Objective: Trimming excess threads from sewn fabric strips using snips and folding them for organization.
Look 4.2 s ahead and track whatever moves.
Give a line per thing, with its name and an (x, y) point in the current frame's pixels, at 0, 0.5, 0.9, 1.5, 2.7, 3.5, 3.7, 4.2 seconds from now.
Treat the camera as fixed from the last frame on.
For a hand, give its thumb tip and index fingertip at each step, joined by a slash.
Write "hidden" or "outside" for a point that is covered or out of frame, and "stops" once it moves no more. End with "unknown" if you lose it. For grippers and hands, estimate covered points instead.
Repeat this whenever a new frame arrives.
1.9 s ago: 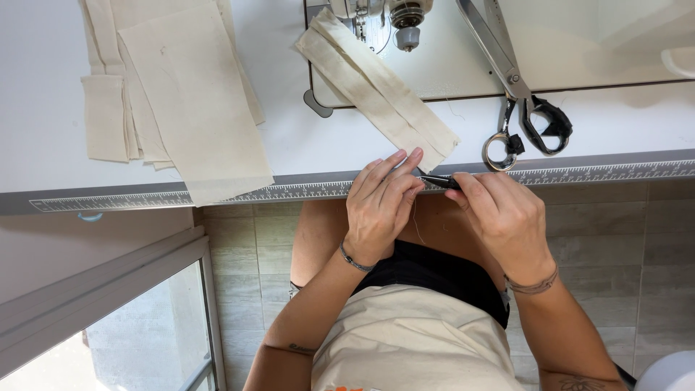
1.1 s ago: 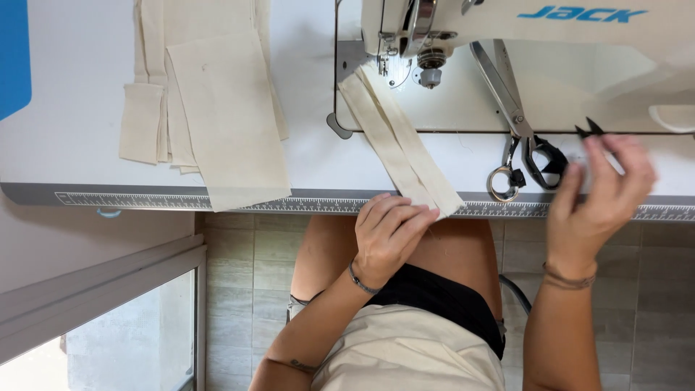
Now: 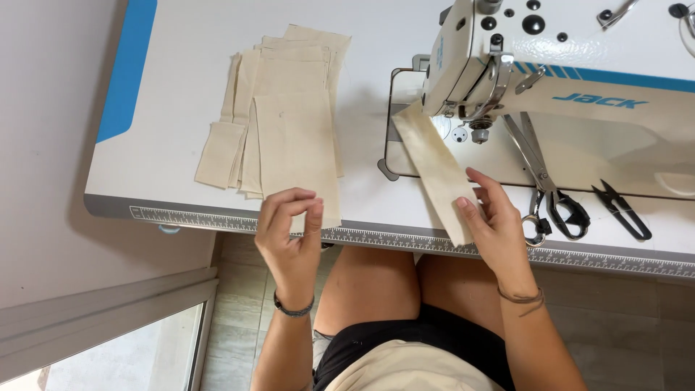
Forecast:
sewn cream fabric strip: (438, 174) (376, 203) (224, 165) (161, 147) stops
cream fabric rectangle: (296, 160) (296, 160) (296, 160) (297, 161) (416, 211) (336, 375) (401, 277) (446, 208)
left hand: (318, 198)/(319, 203) (376, 216)/(370, 194) (217, 173)/(179, 153) (296, 163)/(264, 169) (369, 232)/(377, 226) (324, 345)/(329, 328) (359, 246)/(361, 241) (396, 181)/(387, 177)
right hand: (469, 201)/(475, 173) (401, 269)/(395, 264) (425, 222)/(423, 220) (442, 198)/(445, 188) (483, 241)/(470, 229) (342, 305)/(317, 297) (502, 233)/(409, 225) (359, 244)/(389, 183)

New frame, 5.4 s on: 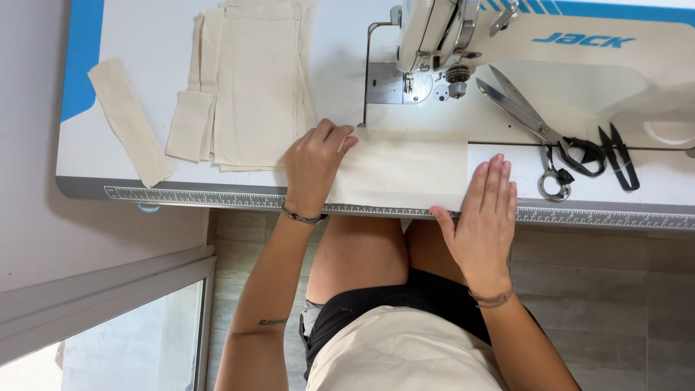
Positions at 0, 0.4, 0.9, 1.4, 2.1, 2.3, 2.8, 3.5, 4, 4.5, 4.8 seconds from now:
cream fabric rectangle: (393, 168) (399, 178) (415, 170) (417, 175) (418, 167) stops
left hand: (357, 141)/(348, 135) (359, 139)/(354, 143) (403, 223)/(401, 186) (352, 215)/(351, 193) (347, 158)/(344, 155) (350, 164)/(341, 148) (430, 223)/(422, 190) (431, 241)/(414, 184) (422, 234)/(404, 178) (431, 235)/(421, 183) (431, 235)/(423, 183)
right hand: (429, 211)/(482, 167) (478, 279)/(519, 251) (439, 189)/(457, 149) (440, 233)/(465, 185) (477, 189)/(483, 204) (476, 181)/(483, 199) (474, 176)/(480, 192) (480, 174)/(484, 186) (474, 178)/(488, 191) (477, 177)/(490, 184) (482, 185)/(484, 176)

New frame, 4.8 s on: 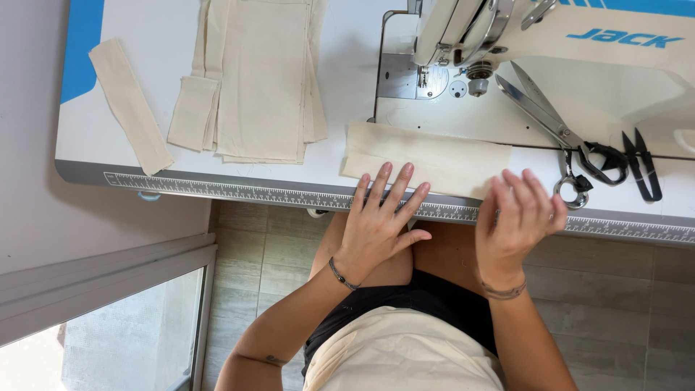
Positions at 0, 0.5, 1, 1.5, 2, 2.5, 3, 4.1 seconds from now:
cream fabric rectangle: (426, 162) (425, 162) (426, 168) (423, 186) (419, 188) (422, 192) (425, 192) (419, 160)
left hand: (436, 236)/(431, 183) (410, 231)/(399, 181) (372, 164)/(366, 167) (369, 192)/(371, 155) (367, 190)/(368, 177) (368, 171)/(374, 182) (371, 182)/(391, 184) (360, 182)/(370, 189)
right hand: (492, 187)/(496, 178) (449, 223)/(462, 188) (479, 177)/(489, 158) (474, 199)/(494, 171) (484, 182)/(481, 183) (484, 180)/(476, 185) (490, 178)/(479, 177) (470, 178)/(463, 185)

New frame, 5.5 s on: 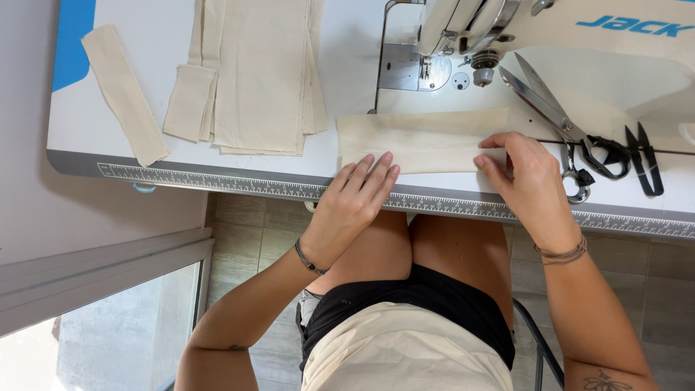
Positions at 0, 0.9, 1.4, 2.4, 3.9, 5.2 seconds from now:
cream fabric rectangle: (422, 142) (430, 149) (429, 149) (415, 155) (413, 174) (409, 172)
left hand: (372, 183)/(396, 167) (403, 214)/(403, 170) (404, 217)/(401, 172) (448, 231)/(432, 170) (403, 167)/(410, 160) (384, 164)/(387, 151)
right hand: (483, 159)/(487, 149) (413, 199)/(412, 176) (426, 206)/(437, 176) (469, 168)/(493, 136) (459, 183)/(452, 175) (463, 179)/(452, 174)

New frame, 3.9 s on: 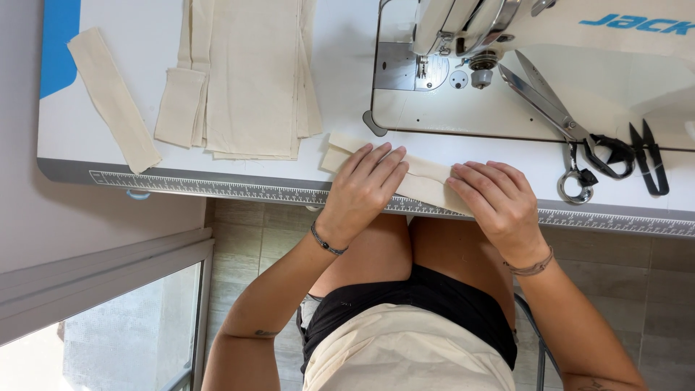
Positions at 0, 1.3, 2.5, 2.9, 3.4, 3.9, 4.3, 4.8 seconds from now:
left hand: (401, 169)/(407, 162) (381, 167)/(384, 153) (345, 153)/(352, 145) (346, 156)/(352, 153) (345, 159)/(357, 151) (354, 174)/(381, 158) (370, 197)/(389, 165) (401, 210)/(392, 165)
right hand: (458, 185)/(450, 178) (462, 181)/(451, 176) (475, 201)/(481, 184) (473, 202)/(472, 190) (472, 201)/(467, 192) (461, 190)/(464, 170) (474, 187)/(470, 162) (356, 201)/(379, 143)

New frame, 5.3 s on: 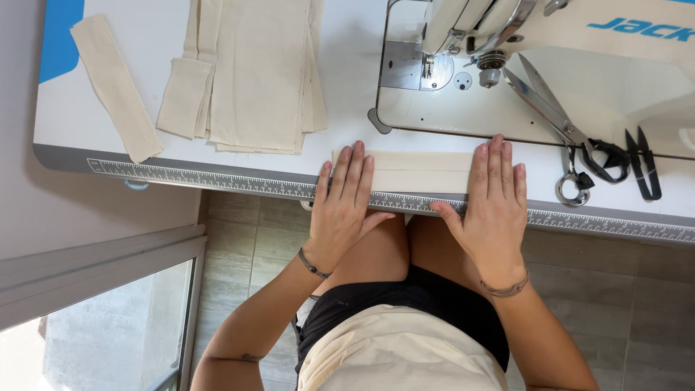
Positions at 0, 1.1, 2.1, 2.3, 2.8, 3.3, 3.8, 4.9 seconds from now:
cream fabric rectangle: (418, 172) (409, 174) (405, 173) (402, 172) (414, 163) (406, 149) stops
left hand: (399, 213)/(374, 157) (412, 168)/(413, 153) (403, 195)/(404, 156) (399, 196)/(402, 157) (411, 161)/(419, 110) (408, 147)/(414, 98) (407, 144)/(413, 96) (403, 143)/(425, 97)
right hand: (427, 204)/(481, 146) (434, 175)/(407, 109) (401, 144)/(389, 100) (416, 146)/(411, 98) (449, 94)/(464, 61) (420, 132)/(420, 94) (425, 130)/(429, 89) (419, 133)/(423, 93)

